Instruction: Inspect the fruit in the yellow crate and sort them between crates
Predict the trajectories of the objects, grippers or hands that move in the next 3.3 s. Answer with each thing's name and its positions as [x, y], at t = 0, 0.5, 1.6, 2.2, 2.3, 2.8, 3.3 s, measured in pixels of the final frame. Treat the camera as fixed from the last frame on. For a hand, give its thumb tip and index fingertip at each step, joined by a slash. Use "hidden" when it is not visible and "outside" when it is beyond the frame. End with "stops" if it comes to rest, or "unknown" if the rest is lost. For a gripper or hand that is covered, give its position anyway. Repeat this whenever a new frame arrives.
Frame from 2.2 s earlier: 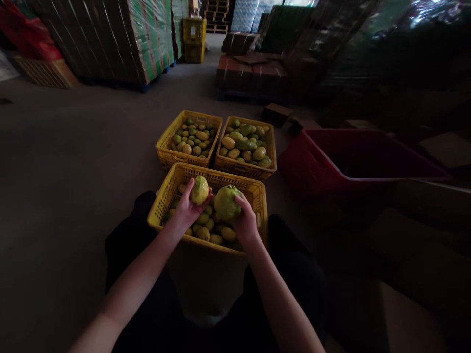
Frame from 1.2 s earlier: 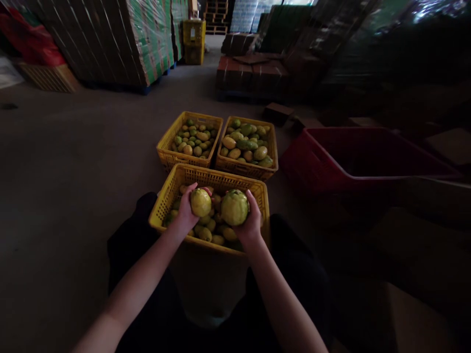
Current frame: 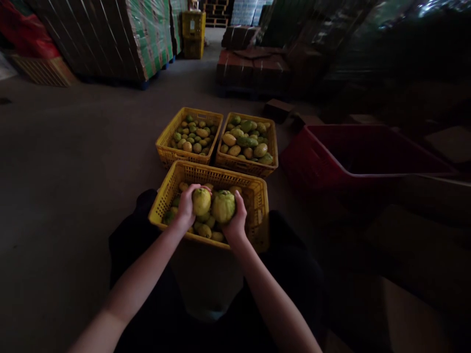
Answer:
large bumpy green citron: [223, 206] [233, 201] [233, 204] [242, 197] [239, 198] [232, 204] [232, 206]
left hand: [198, 185]/[204, 187] [193, 186]/[202, 185] [193, 183]/[203, 181] [194, 186]/[205, 178] [195, 185]/[204, 175] [194, 185]/[203, 180] [197, 185]/[203, 184]
right hand: [235, 191]/[227, 194] [243, 190]/[238, 190] [244, 188]/[238, 191] [251, 188]/[235, 181] [250, 189]/[237, 179] [235, 188]/[228, 185] [234, 189]/[228, 186]

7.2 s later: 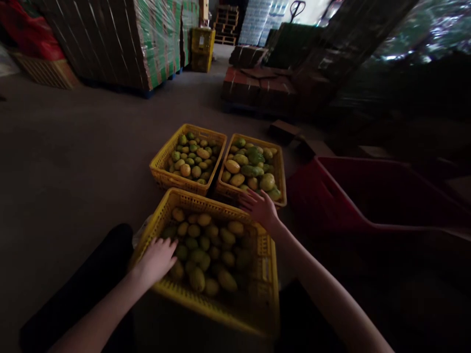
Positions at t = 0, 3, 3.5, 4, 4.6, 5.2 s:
pale yellow-green lemon: hidden [207, 268] [193, 285] stops
smooth green lemon: hidden [229, 273] [218, 288] [221, 287] [222, 289] [220, 284]
left hand: [175, 254]/[178, 243] [198, 241]/[210, 255] [191, 260]/[204, 274] [193, 259]/[204, 276] [194, 258]/[204, 276] [193, 257]/[202, 272]
right hand: [256, 188]/[244, 189] [245, 259]/[227, 255] [231, 278]/[217, 266] [240, 277]/[220, 266] [238, 273]/[219, 268] [235, 266]/[218, 266]

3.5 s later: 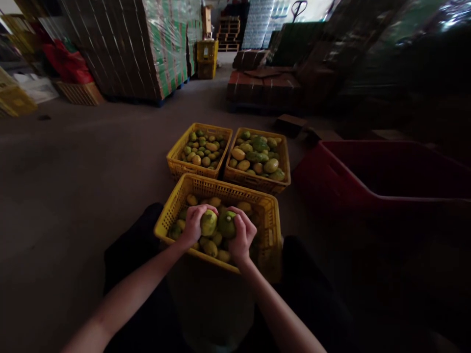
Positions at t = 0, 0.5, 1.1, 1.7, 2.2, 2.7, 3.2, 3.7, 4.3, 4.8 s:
pale yellow-green lemon: [208, 223] [210, 221] [210, 222] [210, 222] [210, 221] [205, 210] stops
smooth green lemon: [227, 224] [229, 223] [230, 223] [229, 222] [233, 221] [237, 217] [240, 217] [250, 210] [245, 214] [245, 218]
left hand: [206, 205]/[216, 217] [208, 202]/[216, 216] [208, 203]/[216, 218] [207, 205]/[215, 216] [207, 202]/[215, 211] [196, 198]/[206, 200] [201, 198]/[210, 194] [199, 195]/[207, 197] [198, 194]/[210, 194] [199, 203]/[206, 197]
right hand: [237, 214]/[226, 211] [243, 213]/[228, 210] [241, 210]/[228, 212] [239, 208]/[227, 211] [242, 208]/[230, 211] [248, 210]/[238, 211] [249, 209]/[243, 208] [257, 204]/[250, 200] [249, 199]/[244, 200] [249, 209]/[245, 205]

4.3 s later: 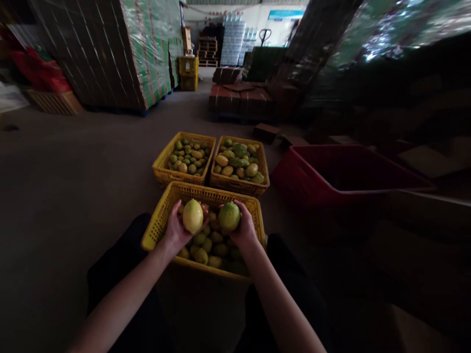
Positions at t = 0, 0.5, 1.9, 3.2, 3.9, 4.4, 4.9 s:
smooth green lemon: [229, 217] [229, 221] [224, 222] [215, 217] [219, 217] [221, 219] [230, 221]
left hand: [184, 201]/[196, 200] [186, 210]/[192, 203] [183, 206]/[189, 205] [187, 203]/[197, 196] [194, 206]/[197, 205] [183, 200]/[190, 197] [183, 201]/[190, 200]
right hand: [232, 202]/[227, 203] [233, 211]/[229, 208] [228, 213]/[224, 212] [216, 207]/[213, 204] [207, 223]/[211, 208] [221, 203]/[218, 205] [233, 211]/[230, 210]

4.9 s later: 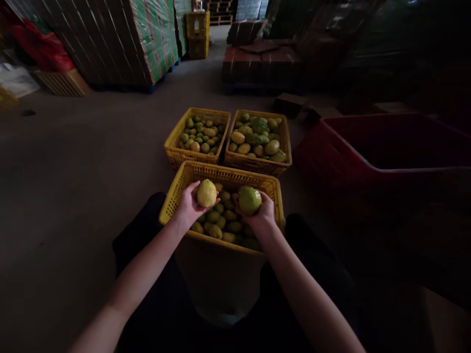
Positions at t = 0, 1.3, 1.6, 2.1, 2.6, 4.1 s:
pale yellow-green lemon: [207, 193] [203, 186] [203, 187] [214, 182] [214, 185] [208, 194]
smooth green lemon: [249, 200] [244, 190] [247, 186] [252, 185] [243, 189] [237, 194]
left hand: [200, 179]/[207, 179] [198, 171]/[209, 174] [194, 172]/[214, 175] [224, 189]/[215, 176] [226, 196]/[216, 175] [205, 177]/[208, 182]
right hand: [254, 190]/[251, 189] [247, 183]/[246, 179] [251, 176]/[237, 183] [237, 195]/[251, 175] [237, 201]/[241, 177] [235, 185]/[229, 188]

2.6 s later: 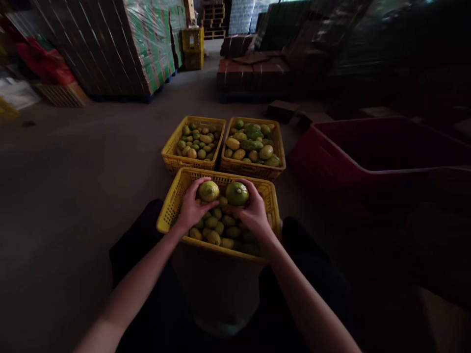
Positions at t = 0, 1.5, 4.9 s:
pale yellow-green lemon: [208, 191] [204, 199] [207, 204]
smooth green lemon: [237, 194] [230, 199] [225, 208]
left hand: [220, 201]/[211, 181] [200, 183]/[203, 188] [205, 188]/[213, 194]
right hand: [231, 206]/[234, 182] [228, 191]/[224, 193] [227, 194]/[223, 199]

